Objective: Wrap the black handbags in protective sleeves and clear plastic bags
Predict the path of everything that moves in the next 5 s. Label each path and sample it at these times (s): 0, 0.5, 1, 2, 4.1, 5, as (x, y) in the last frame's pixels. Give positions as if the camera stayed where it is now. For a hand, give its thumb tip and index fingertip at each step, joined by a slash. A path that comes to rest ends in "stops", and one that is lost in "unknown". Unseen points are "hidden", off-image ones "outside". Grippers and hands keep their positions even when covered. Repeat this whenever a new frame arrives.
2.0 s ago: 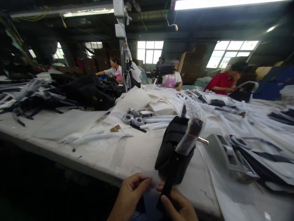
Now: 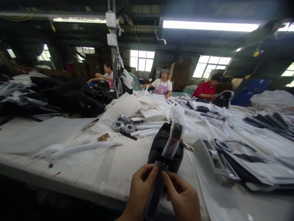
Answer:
black handbag with wrapped handle: (167, 150) (163, 152) (161, 151) (163, 152) hidden (163, 153)
translucent plastic strap sleeve: (155, 189) (152, 187) (157, 182) (151, 200) hidden (159, 183)
piece of clear tape: hidden hidden hidden hidden (226, 179) (163, 178)
left hand: (158, 168)/(159, 169) (156, 178)/(155, 178) (154, 185)/(160, 179) (150, 176)/(155, 185) unknown
right hand: (162, 174)/(161, 176) (159, 171)/(160, 181) (160, 168)/(165, 187) (160, 169)/(162, 186) (225, 182)/(224, 186) (167, 182)/(169, 184)

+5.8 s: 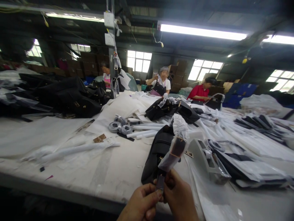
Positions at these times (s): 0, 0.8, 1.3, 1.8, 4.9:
translucent plastic strap sleeve: (160, 185) (153, 186) (155, 187) (161, 182) hidden
left hand: (162, 189)/(160, 199) (158, 184)/(154, 188) (156, 184)/(155, 189) (163, 184)/(159, 187) (136, 182)/(135, 188)
right hand: (160, 180)/(161, 180) (159, 174)/(150, 168) (161, 173)/(154, 180) (194, 139)/(182, 133) unknown

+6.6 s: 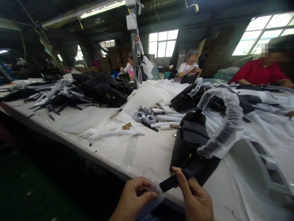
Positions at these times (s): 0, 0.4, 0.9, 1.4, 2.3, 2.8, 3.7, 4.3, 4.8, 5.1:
black handbag with wrapped handle: (194, 149) (194, 149) (195, 149) (195, 149) (194, 147) (193, 142) (188, 141) (184, 142) (185, 146) (186, 144)
translucent plastic strap sleeve: (153, 199) (154, 196) (154, 201) (158, 204) (178, 187) (182, 176) (183, 173) (182, 167) (177, 184) (178, 176)
left hand: (158, 195)/(154, 190) (156, 197)/(151, 190) (154, 190)/(155, 195) (157, 192)/(159, 204) (184, 168)/(185, 170) (181, 160)/(182, 162) (182, 166)/(184, 164) (184, 180)/(189, 177) (163, 174)/(165, 171) (184, 170)/(184, 175)
right hand: (177, 173)/(174, 169) (176, 172)/(172, 168) (177, 172)/(174, 168) (177, 172)/(173, 167) (191, 179)/(185, 173) (188, 161)/(186, 170) (186, 154)/(188, 169) (182, 158)/(184, 175) (186, 156)/(187, 177) (185, 157)/(185, 175)

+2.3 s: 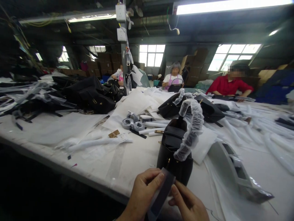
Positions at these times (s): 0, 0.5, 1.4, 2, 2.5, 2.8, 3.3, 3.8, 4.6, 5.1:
black handbag with wrapped handle: (175, 152) (174, 148) (170, 147) (167, 148) (168, 152) (168, 150) (169, 153) (171, 153) stops
translucent plastic strap sleeve: (161, 194) (165, 182) (166, 179) (165, 174) (160, 191) (161, 182) (162, 171) (165, 172) (162, 173) (162, 175)
left hand: (166, 174)/(168, 176) (164, 166)/(166, 168) (165, 172)/(167, 170) (167, 186)/(172, 183) (146, 183)/(150, 179) (166, 176)/(167, 181) (167, 169)/(167, 167) (169, 174)/(167, 173) (168, 175)/(163, 173) unknown
right hand: (173, 184)/(168, 179) (170, 167)/(169, 176) (168, 160)/(171, 175) (165, 164)/(167, 181) (168, 162)/(170, 182) (167, 163)/(168, 182) (177, 155)/(178, 147) (184, 172)/(184, 171) (269, 180)/(258, 177) (264, 201)/(260, 204)

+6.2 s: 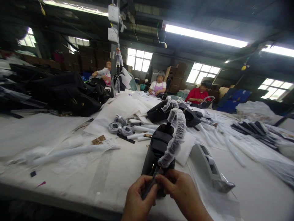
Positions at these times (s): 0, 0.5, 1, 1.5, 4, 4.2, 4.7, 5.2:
translucent plastic strap sleeve: (152, 184) (156, 186) (161, 191) (160, 191) (157, 179) (158, 180) (157, 182) (158, 184)
piece of clear tape: (157, 176) (158, 181) (161, 186) (162, 183) hidden hidden hidden hidden
piece of clear tape: hidden hidden hidden hidden (233, 194) (205, 195) (159, 175) (160, 180)
left hand: (159, 184)/(157, 185) (158, 186)/(157, 193) (162, 195)/(161, 212) (164, 190)/(164, 209) (163, 181)/(160, 193) (164, 180)/(162, 191) (162, 181)/(161, 193) (159, 182)/(159, 194)
right hand: (156, 174)/(162, 186) (162, 184)/(160, 192) (153, 190)/(149, 191) (160, 186)/(153, 185) (233, 197)/(231, 200) (208, 200)/(206, 205) (161, 173)/(163, 184) (165, 182)/(162, 183)

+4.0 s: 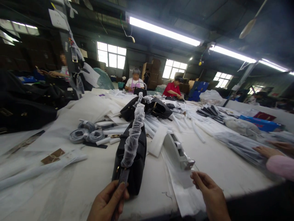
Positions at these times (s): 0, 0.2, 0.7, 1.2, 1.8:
translucent plastic strap sleeve: (122, 182) (123, 184) (121, 186) (122, 189) (121, 196)
piece of clear tape: (193, 170) (167, 182) (125, 178) (124, 183) (123, 190)
left hand: (126, 184)/(127, 196) (127, 182)/(129, 194) (124, 184)/(127, 196) (120, 187)/(124, 199) (121, 194)/(126, 204)
right hand: (192, 173)/(193, 175) (169, 185)/(169, 190) (125, 176)/(130, 185) (129, 183)/(128, 186) (122, 190)/(124, 188)

